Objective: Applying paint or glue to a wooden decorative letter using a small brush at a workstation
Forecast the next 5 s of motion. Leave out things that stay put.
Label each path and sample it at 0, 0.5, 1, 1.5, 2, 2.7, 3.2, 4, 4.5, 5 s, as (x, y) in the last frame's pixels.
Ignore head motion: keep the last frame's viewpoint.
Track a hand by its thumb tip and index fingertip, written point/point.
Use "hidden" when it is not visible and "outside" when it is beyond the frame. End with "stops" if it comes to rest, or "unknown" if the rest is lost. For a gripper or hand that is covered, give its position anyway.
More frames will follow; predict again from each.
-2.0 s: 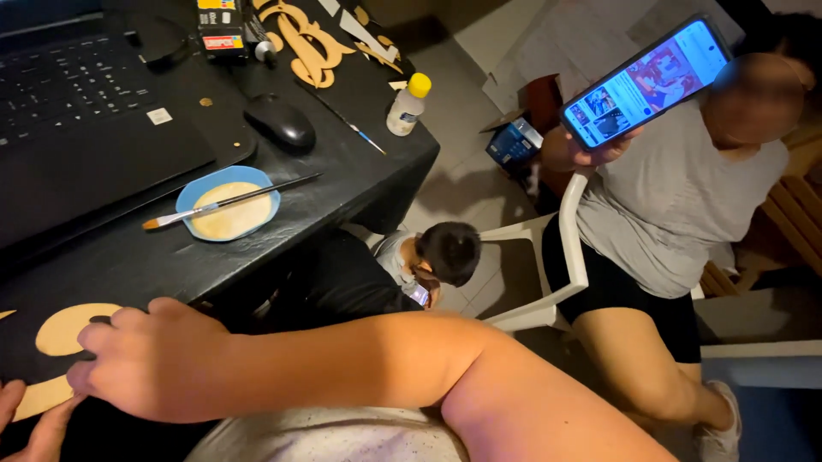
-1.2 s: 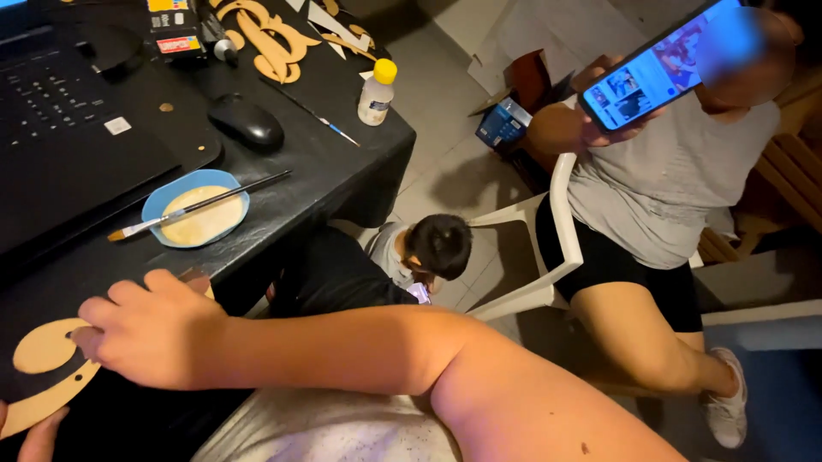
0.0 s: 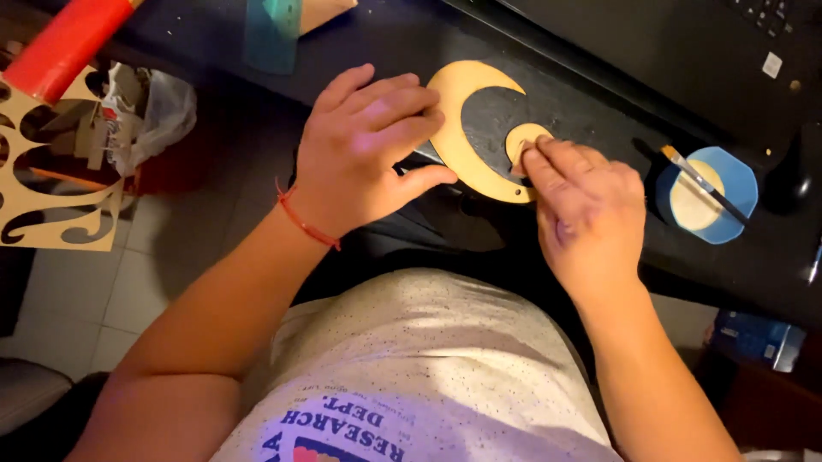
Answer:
wooden letter C: (465, 167) (436, 152) (441, 170) (434, 139) (463, 239) (457, 234) (463, 258) (454, 337) stops
black-handled flat paintbrush: (710, 190) (710, 190) (710, 190) (710, 190) (710, 190) (710, 190) outside outside outside outside
reddish-brown sandpaper strip: hidden hidden hidden (541, 95) hidden hidden (819, 191) stops
left hand: (461, 170)/(438, 123) (448, 171)/(418, 127) (445, 193)/(424, 143) (455, 195)/(472, 193) (461, 223)/(462, 214) (462, 195)/(481, 202) (483, 210)/(484, 208) (482, 283)/(504, 277) stops
right hand: (545, 173)/(526, 151) (470, 169)/(452, 139) (550, 170)/(516, 145) (442, 121)/(431, 102) outside outside outside outside (800, 169)/(790, 178) (779, 190)/(780, 185)

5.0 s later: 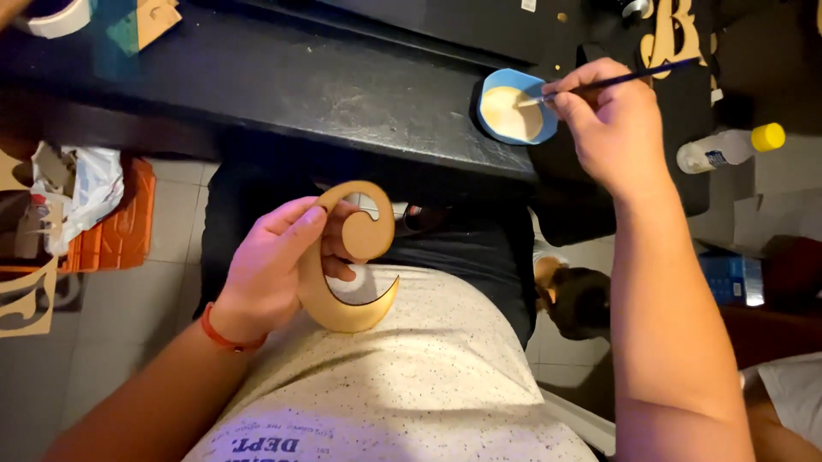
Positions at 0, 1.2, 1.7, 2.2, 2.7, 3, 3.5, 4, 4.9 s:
wooden letter C: (311, 267) (341, 260) (330, 233) (371, 298) (363, 267) (361, 276) (362, 291) (360, 301) (364, 314)
black-handled flat paintbrush: (604, 83) (594, 261) (647, 267) (644, 336) (620, 308) (572, 318) (570, 312) (565, 310) (584, 320)
left hand: (324, 212)/(353, 211) (349, 255)/(362, 222) (336, 221)/(350, 195) (342, 299)/(445, 266) (377, 229)/(386, 235) (371, 232)/(388, 237) (371, 250)/(386, 251) (372, 258)/(393, 250) (379, 269)/(392, 274)
right hand: (559, 98)/(556, 93) (600, 265)/(623, 255) (671, 277)/(687, 266) (647, 327)/(669, 327) (625, 324)/(662, 305) (527, 301)/(554, 289) (534, 296)/(551, 290) (515, 291)/(537, 293) (530, 293)/(551, 295)

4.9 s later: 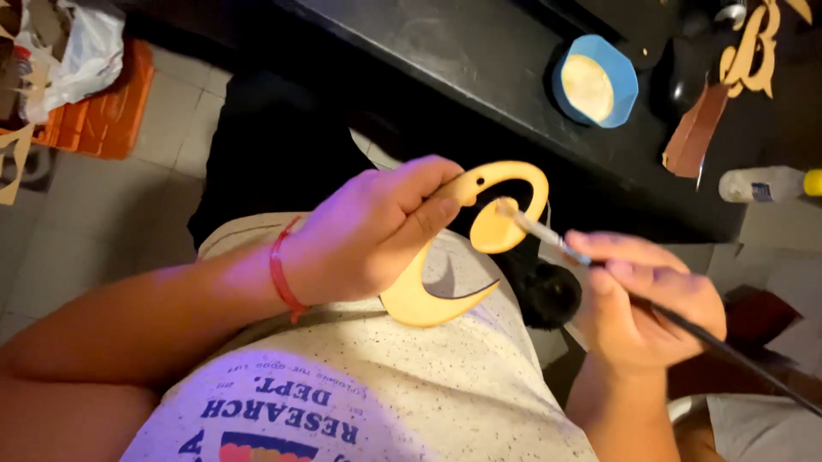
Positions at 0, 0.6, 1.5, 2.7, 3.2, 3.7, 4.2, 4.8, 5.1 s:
wooden letter C: (424, 246) (431, 246) (428, 249) (425, 263) (424, 261) (423, 269) (423, 263) stops
black-handled flat paintbrush: (649, 304) (670, 315) (659, 339) (665, 314) (705, 311) (703, 297) (727, 278) (671, 375) (644, 372)
left hand: (458, 201)/(460, 213) (470, 197)/(478, 207) (465, 208)/(478, 211) (461, 214)/(460, 226) (463, 216)/(458, 234) (465, 225)/(454, 243) (463, 221)/(459, 238) (459, 217)/(459, 231) (457, 213)/(452, 232)
right hand: (591, 268)/(612, 274) (620, 281)/(641, 288) (613, 318)/(629, 307) (611, 274)/(625, 271) (660, 280)/(677, 278) (669, 282)/(683, 274) (695, 271)/(708, 262) (633, 363)/(622, 347) (608, 334)/(604, 338)

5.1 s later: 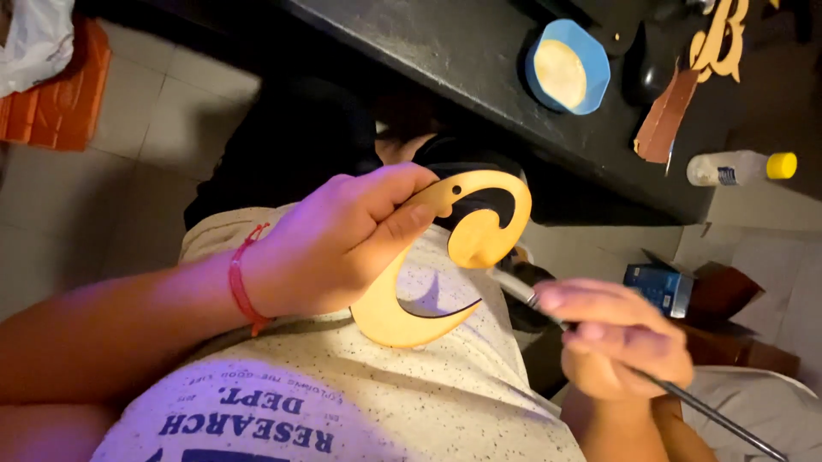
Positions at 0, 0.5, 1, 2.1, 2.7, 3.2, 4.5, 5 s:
wooden letter C: (394, 259) (388, 266) (392, 264) (395, 270) (392, 267) (394, 278) (405, 236) (414, 268)
black-handled flat paintbrush: (623, 362) (630, 342) (616, 352) (669, 324) (687, 313) (715, 252) (668, 318) (568, 347)
left hand: (433, 208)/(429, 228) (427, 208)/(416, 231) (430, 209)/(406, 233) (437, 212)/(410, 247) (452, 209)/(434, 242) (452, 227)/(447, 251) (408, 244)/(424, 237) (421, 290)/(381, 297)
right hand: (588, 325)/(584, 330) (594, 333)/(619, 333) (573, 325)/(592, 326) (611, 298)/(639, 293) (656, 313)/(697, 310) (690, 263)/(729, 257) (664, 330)/(671, 327) (550, 343)/(562, 322)

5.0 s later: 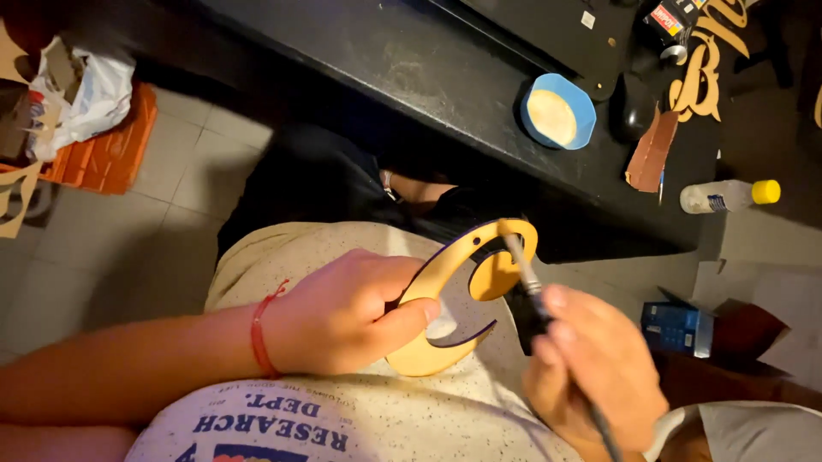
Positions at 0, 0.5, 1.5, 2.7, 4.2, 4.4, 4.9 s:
wooden letter C: (424, 285) (428, 278) (426, 273) (424, 265) (419, 260) (418, 262) (418, 267)
black-handled flat paintbrush: (563, 353) (515, 359) (622, 338) (644, 328) (681, 342) (664, 365) (675, 358)
left hand: (431, 305)/(395, 311) (438, 297)/(423, 303) (441, 293)/(420, 309) (437, 288)/(419, 305) (429, 280)/(433, 295) (431, 280)/(433, 295) (431, 285)/(434, 305)
right hand: (548, 351)/(555, 329) (505, 370)/(504, 341) (594, 298)/(600, 290) (612, 294)/(619, 287) (639, 316)/(638, 304) (609, 329)/(612, 324) (616, 330)/(619, 326)

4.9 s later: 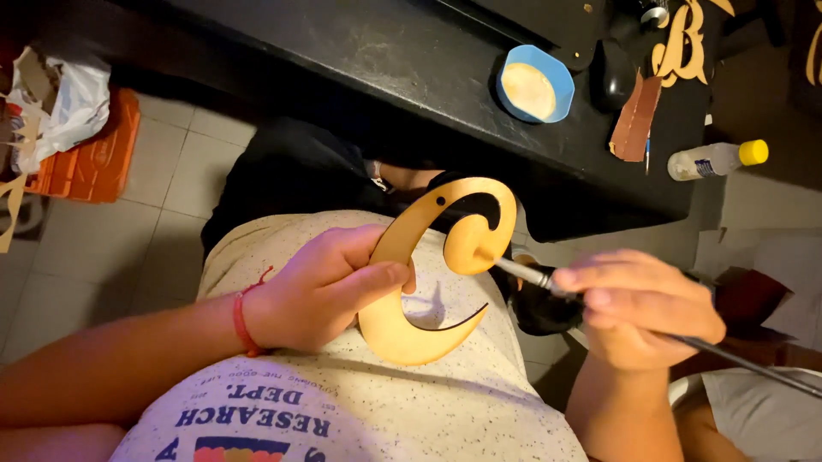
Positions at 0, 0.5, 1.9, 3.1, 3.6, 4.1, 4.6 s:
black-handled flat paintbrush: (649, 326) (661, 339) (644, 321) (601, 324) (646, 306) (685, 259) (685, 184)
left hand: (403, 271)/(408, 291) (401, 268)/(409, 287) (405, 263)/(387, 282) (401, 268)/(401, 287) (405, 271)/(404, 287) (401, 273)/(402, 293) (402, 277)/(400, 299)
right hand: (590, 302)/(592, 298) (601, 309)/(626, 316) (595, 291)/(601, 278) (573, 317)/(563, 286) (587, 278)/(588, 269) (650, 253)/(650, 254) (672, 199)/(720, 175)

